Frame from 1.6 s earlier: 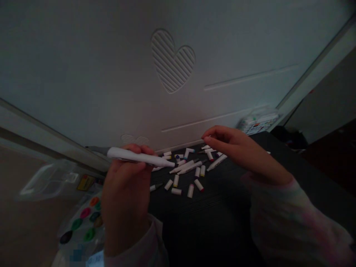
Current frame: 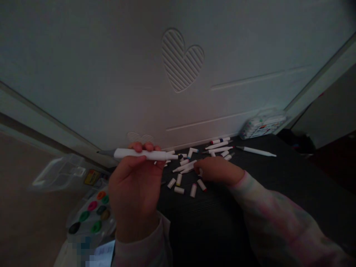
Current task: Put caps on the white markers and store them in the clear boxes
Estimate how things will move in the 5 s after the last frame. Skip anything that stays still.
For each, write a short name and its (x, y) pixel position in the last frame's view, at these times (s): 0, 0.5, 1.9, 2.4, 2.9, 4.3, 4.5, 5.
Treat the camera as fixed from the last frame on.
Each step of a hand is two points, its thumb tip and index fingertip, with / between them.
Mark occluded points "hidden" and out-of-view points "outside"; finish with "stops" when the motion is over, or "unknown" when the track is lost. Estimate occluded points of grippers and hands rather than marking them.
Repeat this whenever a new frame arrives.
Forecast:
white dual-tip marker: (143, 155) (141, 155) (141, 155) (146, 155) (151, 155) (157, 159) (156, 159) (153, 162)
white marker cap with purple end: (200, 172) hidden (198, 165) (208, 159) (207, 161) (197, 162) (196, 162) (190, 173)
left hand: (145, 155)/(140, 152) (143, 156)/(139, 152) (143, 155)/(138, 151) (134, 146)/(136, 150) (140, 142)/(145, 149) (160, 153)/(160, 150) (156, 155)/(158, 154) (150, 152)/(155, 156)
right hand: (203, 175)/(199, 175) (200, 173)/(197, 175) (202, 172)/(197, 167) (210, 167)/(220, 160) (207, 169)/(212, 159) (201, 168)/(197, 161) (199, 169)/(194, 166) (192, 186)/(192, 178)

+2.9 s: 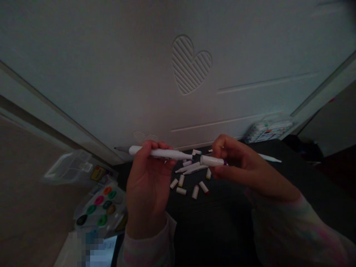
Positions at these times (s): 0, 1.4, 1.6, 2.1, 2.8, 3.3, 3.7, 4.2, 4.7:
white dual-tip marker: (157, 154) (164, 157) (163, 157) (160, 160) (169, 168) (176, 160) (190, 151) (225, 145) (225, 170)
white marker cap with purple end: (213, 161) (204, 161) (203, 161) (197, 171) (197, 191) hidden hidden hidden (184, 193)
left hand: (148, 141)/(152, 147) (166, 152)/(167, 149) (163, 154)/(165, 153) (157, 151)/(162, 154) (159, 144)/(161, 163) (162, 144)/(179, 158) (182, 146)/(206, 159) (217, 162)/(220, 162) (189, 150)/(196, 157)
right hand: (211, 170)/(217, 161) (206, 168)/(202, 162) (203, 169)/(199, 166) (196, 186)/(197, 178) (195, 219)/(182, 153) (193, 202)/(181, 154) (216, 170)/(196, 143) (218, 153)/(212, 147) unknown

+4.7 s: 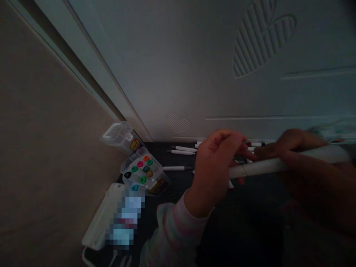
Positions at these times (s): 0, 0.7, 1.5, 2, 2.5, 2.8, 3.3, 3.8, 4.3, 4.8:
white dual-tip marker: (289, 162) (286, 169) (306, 176) (341, 165) (313, 148) (283, 147) (213, 121) (198, 120) (191, 120) (196, 119)
white marker cap with purple end: (236, 172) (232, 175) (243, 180) (283, 181) (248, 164) (233, 161) (224, 158) (213, 153) (202, 145) (214, 142)
white marker cap with purple end: (207, 177) (207, 177) (207, 177) (207, 177) (207, 177) (207, 177) (207, 177) (207, 177) (203, 178) (246, 146)
left hand: (241, 134)/(245, 143) (221, 130)/(251, 145) (239, 139)/(267, 159) (269, 157)/(289, 169) (249, 145)/(249, 149) (249, 164)/(245, 155) (220, 144)/(216, 137) (207, 135)/(205, 116) (192, 130)/(198, 117) (203, 129)/(200, 121)

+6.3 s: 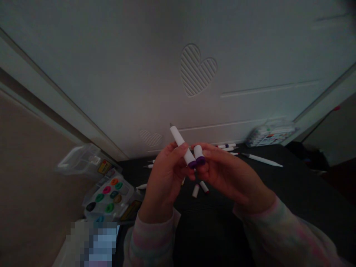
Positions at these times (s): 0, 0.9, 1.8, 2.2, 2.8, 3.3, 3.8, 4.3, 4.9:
white dual-tip marker: (180, 141) (176, 140) (176, 138) (175, 137) (173, 134) (173, 136) (181, 145) (169, 146) (172, 146)
white marker cap with purple end: (190, 160) (190, 165) (190, 168) (191, 171) (189, 167) (186, 167) (184, 169) (182, 172) (173, 175)
white marker cap with purple end: (199, 154) (198, 157) (196, 162) (197, 164) (194, 159) (205, 145) (228, 132) (228, 134) (224, 137)
left hand: (188, 144)/(189, 146) (189, 149)/(181, 142) (191, 152)/(182, 141) (191, 153)/(181, 140) (189, 152)/(180, 139) (185, 152)/(183, 144) (187, 157)/(190, 155) (174, 158)/(180, 136) (172, 138)/(178, 137)
right hand: (201, 152)/(192, 149) (201, 158)/(194, 147) (201, 163)/(188, 153) (203, 167)/(188, 155) (199, 161)/(198, 152) (208, 148)/(205, 142) (232, 130)/(227, 132) (234, 130)/(228, 134) (229, 132)/(226, 137)

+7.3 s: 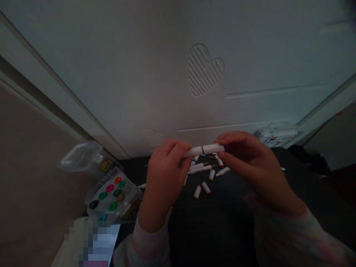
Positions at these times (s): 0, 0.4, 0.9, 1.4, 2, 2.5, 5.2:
white dual-tip marker: (188, 154) (189, 154) (198, 154) (201, 166) (200, 167) (200, 168) (184, 158)
white marker cap with purple end: hidden hidden (161, 148) (152, 162) (154, 163) (154, 162) (136, 159)
white marker cap with purple end: (214, 148) (222, 157) (238, 159) (247, 170) (245, 172) (246, 174) (228, 156)
left hand: (189, 154)/(191, 150) (191, 153)/(197, 151) (152, 149)/(150, 131) (162, 149)/(170, 158) (171, 151)/(169, 157) (171, 150)/(169, 157) (149, 141)/(150, 148)
right hand: (219, 155)/(221, 146) (208, 163)/(207, 148) (214, 166)/(212, 154) (221, 177)/(220, 167) (215, 180)/(207, 163) (215, 180)/(206, 168) (226, 175)/(228, 134)

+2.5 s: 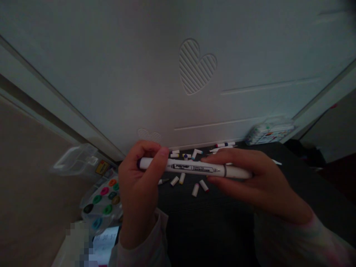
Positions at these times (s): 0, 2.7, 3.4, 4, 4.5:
white dual-tip marker: (194, 168) (177, 158) (196, 164) (211, 168) (215, 176)
white marker cap with purple end: (146, 164) (125, 162) (152, 168) (169, 172) (185, 182)
white marker cap with purple end: (239, 172) (220, 154) (237, 161) (250, 167) (246, 170)
left hand: (164, 150)/(162, 158) (140, 143)/(141, 150) unknown
right hand: (209, 179)/(200, 167) (220, 174)/(220, 132) (242, 134)/(239, 128) (246, 131)/(234, 141) (242, 132)/(226, 142)

